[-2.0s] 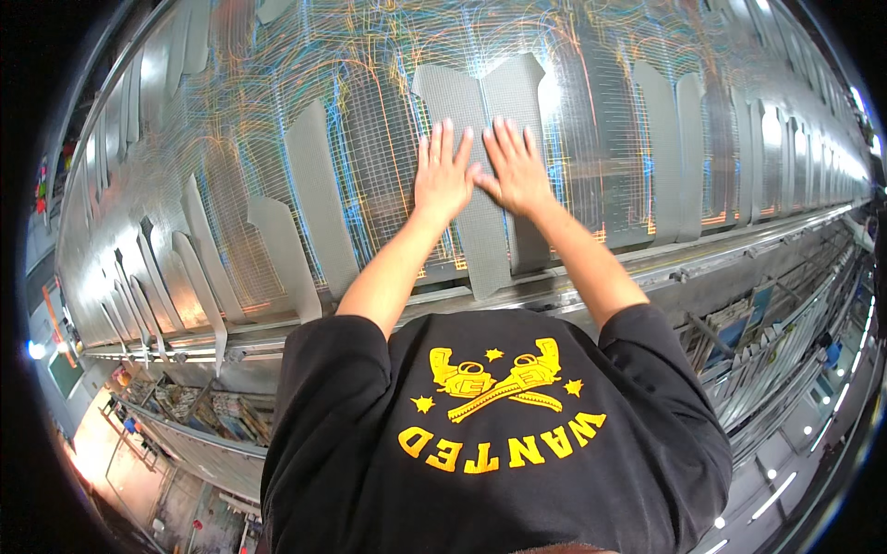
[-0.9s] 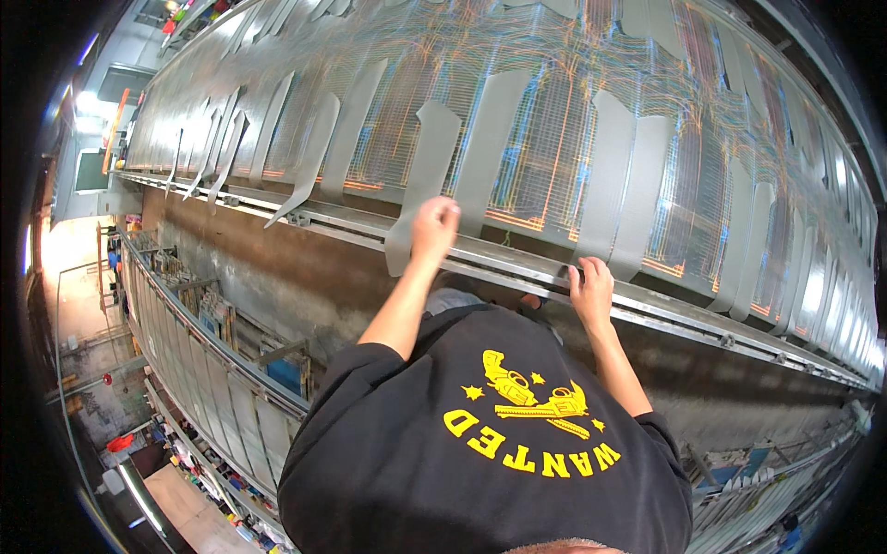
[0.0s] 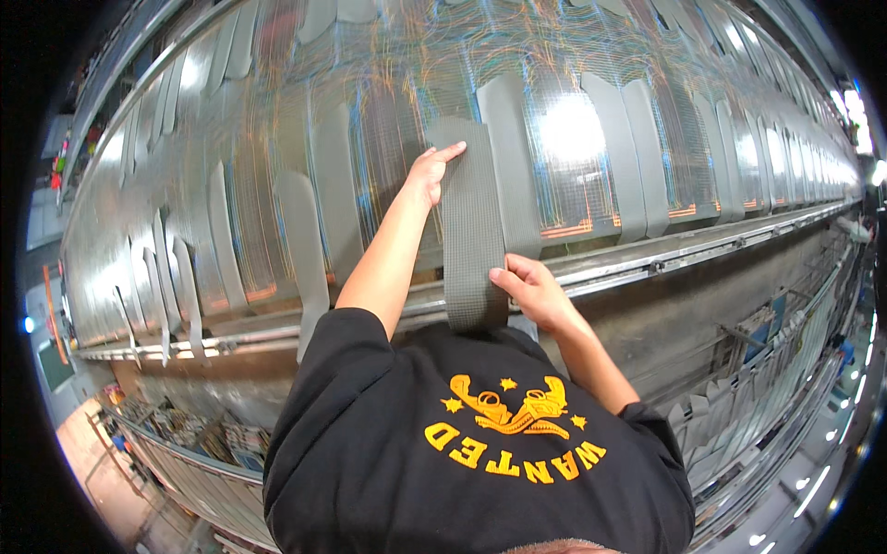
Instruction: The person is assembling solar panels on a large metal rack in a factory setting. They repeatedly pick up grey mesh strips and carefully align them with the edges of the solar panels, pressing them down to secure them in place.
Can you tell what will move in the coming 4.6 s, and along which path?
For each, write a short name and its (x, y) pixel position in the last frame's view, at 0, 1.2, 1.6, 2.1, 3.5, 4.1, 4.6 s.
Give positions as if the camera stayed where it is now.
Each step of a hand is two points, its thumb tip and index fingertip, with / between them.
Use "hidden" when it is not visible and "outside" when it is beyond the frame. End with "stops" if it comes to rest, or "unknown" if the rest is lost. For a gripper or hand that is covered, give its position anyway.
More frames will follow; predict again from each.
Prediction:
grey mesh strip: (473, 222) (458, 181) (460, 184) stops
left hand: (455, 142)/(450, 148) (451, 95)/(448, 90) (463, 101)/(452, 97) stops
right hand: (490, 272)/(496, 285) (493, 245)/(490, 252) (493, 249)/(492, 255) (497, 243)/(495, 252) (498, 244)/(495, 254) (498, 250)/(504, 273) (497, 251)/(503, 275)

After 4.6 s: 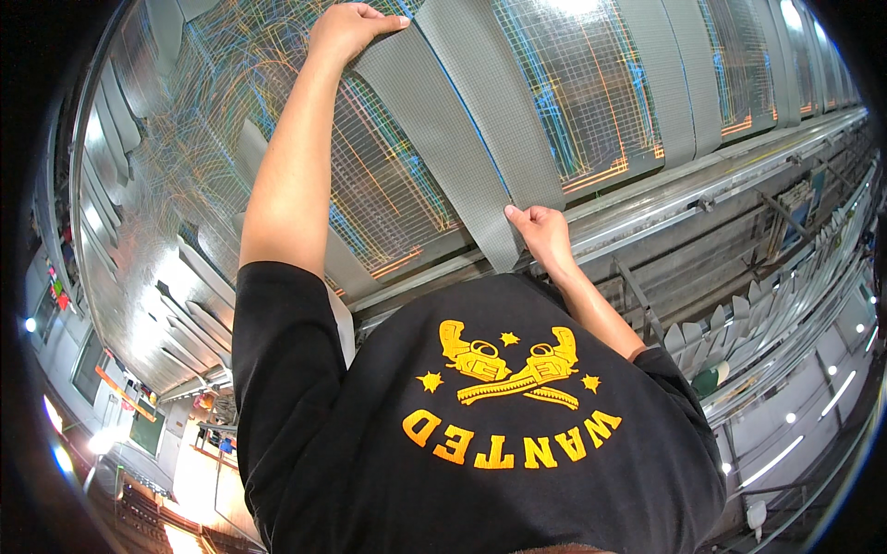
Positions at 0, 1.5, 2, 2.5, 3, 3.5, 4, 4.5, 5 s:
grey mesh strip: (340, 319) (340, 319) (340, 319) (340, 319) (340, 319) (340, 319) (291, 318) (275, 348) (276, 284)
left hand: (405, 26)/(379, 30) (478, 133)/(462, 88) (448, 86)/(420, 50) (494, 192)/(479, 166) (398, 387)/(395, 372) outside (263, 537)/(264, 531) (224, 263)/(233, 246) (228, 195)/(222, 181)
right hand: (509, 210)/(523, 233) (495, 162)/(501, 119) (453, 83)/(444, 42) (505, 197)/(504, 163) (487, 224)/(500, 207) (389, 315)/(395, 300) (327, 316)/(338, 306) (293, 382)/(298, 367) (351, 315)/(351, 308)

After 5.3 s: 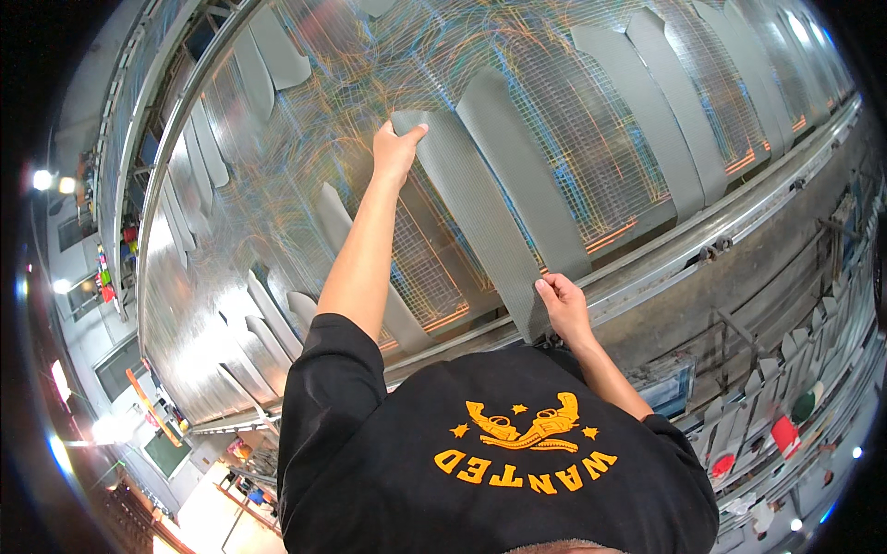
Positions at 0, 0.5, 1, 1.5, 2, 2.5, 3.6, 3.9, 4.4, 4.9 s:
left hand: (424, 125)/(414, 120) (419, 121)/(415, 117) (421, 123)/(408, 116) (445, 117)/(426, 116) stops

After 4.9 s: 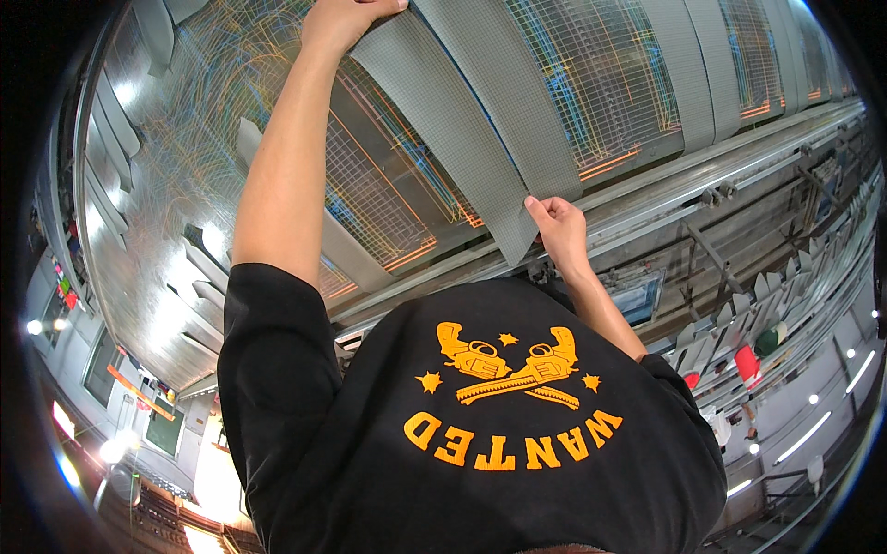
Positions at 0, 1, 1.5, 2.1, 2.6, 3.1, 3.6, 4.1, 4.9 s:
grey mesh strip: (448, 132) (438, 152) (438, 152) (438, 152) (438, 152) (438, 152) (438, 152) hidden hidden
grey mesh strip: (291, 304) (291, 304) (291, 304) (291, 304) (291, 304) (291, 304) (277, 334) (297, 254) (291, 226)
left hand: (402, 4)/(378, 15) (437, 18)/outside (495, 170)/(474, 127) (474, 231)/(448, 197) (397, 321)/(389, 309) (281, 328)/(283, 318) (236, 300)/(241, 282) (219, 207)/(214, 188) (224, 174)/(223, 162)
right hand: (529, 198)/(534, 216) (444, 47)/(446, 3) (492, 183)/(499, 133) (496, 222)/(508, 205) (492, 243)/(503, 232) (330, 320)/(350, 311) (303, 369)/(310, 360) (355, 292)/(355, 288) (348, 263)/(353, 259)

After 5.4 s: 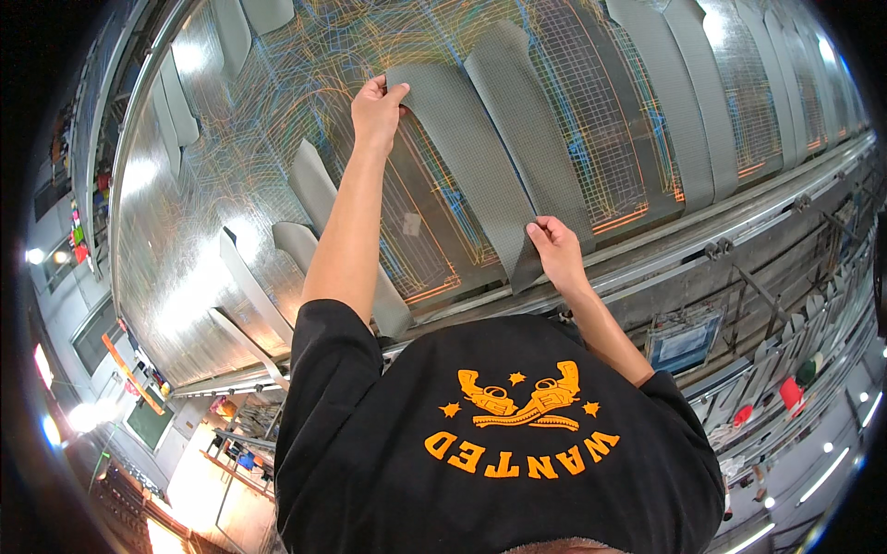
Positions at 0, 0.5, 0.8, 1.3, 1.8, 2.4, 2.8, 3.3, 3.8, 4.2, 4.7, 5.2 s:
left hand: (406, 84)/(396, 75) (443, 73)/(422, 68) (450, 72)/(432, 71) (453, 72)/(433, 74) (455, 73)/(433, 72) (455, 72)/(434, 73) (457, 72)/(432, 72) (452, 70)/(427, 74) (449, 69)/(422, 78) (450, 68)/(426, 78) (447, 65)/(419, 46) (505, 139)/(499, 102)
right hand: (530, 226)/(530, 227) (529, 232)/(527, 234) (536, 243)/(531, 251) (534, 240)/(530, 253) (534, 239)/(531, 252) (544, 249)/(541, 259) (542, 250)/(540, 259) (541, 251)/(547, 268) (542, 248)/(550, 266) (542, 247)/(550, 266) (542, 248)/(557, 255) (501, 178)/(514, 131)

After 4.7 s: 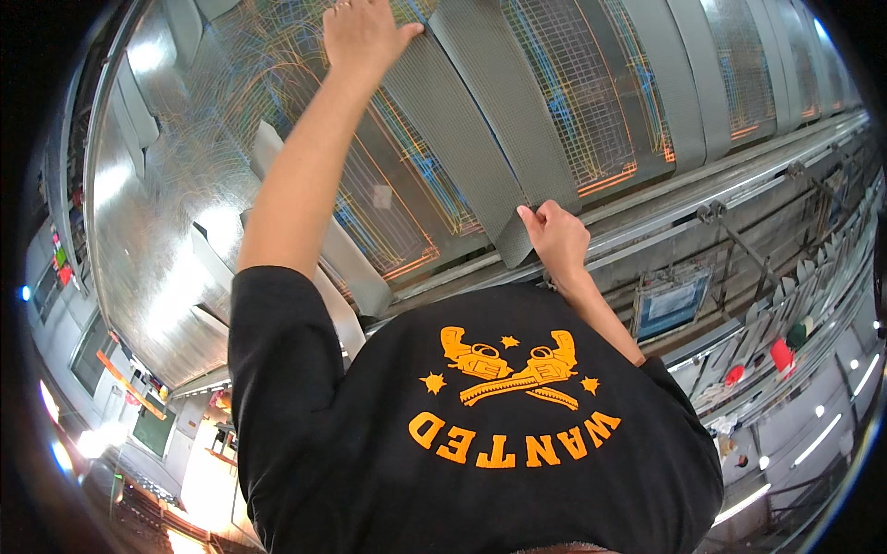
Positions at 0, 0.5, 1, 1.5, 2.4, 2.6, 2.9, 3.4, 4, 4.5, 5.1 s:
grey mesh strip: (340, 316) (340, 316) (340, 316) (340, 316) (340, 316) (340, 316) (312, 317) (289, 351) (267, 286) (262, 272) (262, 270)
left hand: (413, 24)/(381, 6) (479, 98)/(471, 59) (443, 86)/(422, 50) (502, 209)/(474, 165) (332, 302)/(326, 296) (332, 300)/(328, 295) (349, 308)/(349, 298) (303, 293)/(323, 285) (233, 173)/(230, 162) (237, 167)/(238, 156) (232, 161)/(225, 149)
right hand: (523, 212)/(540, 219) (476, 140)/(489, 89) (440, 76)/(442, 31) (507, 233)/(513, 192) (454, 291)/(456, 274) (383, 321)/(377, 303) (376, 294)/(389, 276) (338, 356)/(344, 344) (358, 307)/(359, 306) (363, 301)/(369, 302) (364, 296)/(371, 297)

